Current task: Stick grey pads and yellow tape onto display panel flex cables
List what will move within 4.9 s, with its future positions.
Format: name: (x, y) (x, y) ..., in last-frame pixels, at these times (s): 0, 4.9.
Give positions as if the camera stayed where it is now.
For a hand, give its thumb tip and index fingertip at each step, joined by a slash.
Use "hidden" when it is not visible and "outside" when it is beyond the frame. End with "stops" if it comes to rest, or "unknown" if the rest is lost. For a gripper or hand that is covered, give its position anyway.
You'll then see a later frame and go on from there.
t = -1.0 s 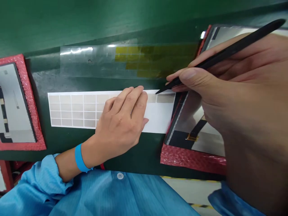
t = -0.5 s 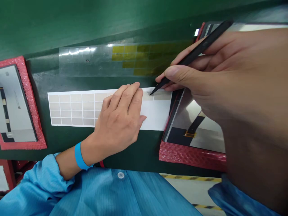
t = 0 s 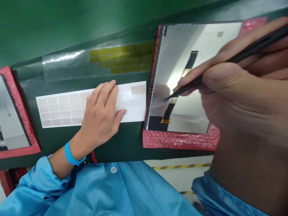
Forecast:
black tweezers: (230, 63) (201, 78)
display panel on red bubble wrap: (191, 84) (158, 95)
left hand: (126, 111)/(122, 90) (154, 98)/(135, 90)
right hand: (196, 79)/(207, 71) (177, 85)/(192, 92)

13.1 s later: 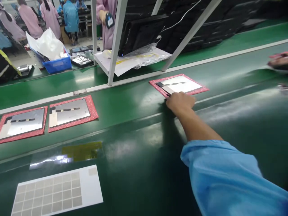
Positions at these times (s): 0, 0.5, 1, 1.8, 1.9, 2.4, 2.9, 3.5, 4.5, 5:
black tweezers: hidden hidden hidden (169, 195) (165, 193) outside (119, 143) (115, 142) (118, 138) (118, 142)
display panel on red bubble wrap: hidden (174, 89) (151, 144) (142, 172) (135, 172) (139, 179) stops

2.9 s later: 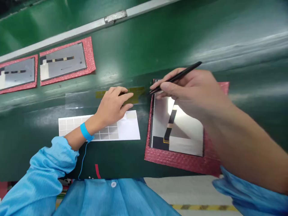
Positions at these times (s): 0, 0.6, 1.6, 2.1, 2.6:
black tweezers: (176, 77) (163, 81) (165, 78) (171, 79) (179, 80)
yellow tape piece: hidden (137, 100) (137, 100) (144, 100) (153, 100)
right hand: (155, 87)/(162, 84) (143, 88)/(151, 88) (146, 88)/(150, 87) unknown

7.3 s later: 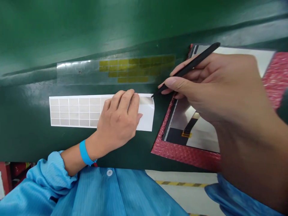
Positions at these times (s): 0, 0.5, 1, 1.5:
black tweezers: (187, 68) (185, 66) (177, 72) (178, 70)
left hand: (139, 114)/(136, 96) (147, 110)/(142, 97) stops
right hand: (161, 83)/(167, 79) (162, 82)/(166, 78) (159, 83)/(161, 82) (156, 85)/(160, 82)

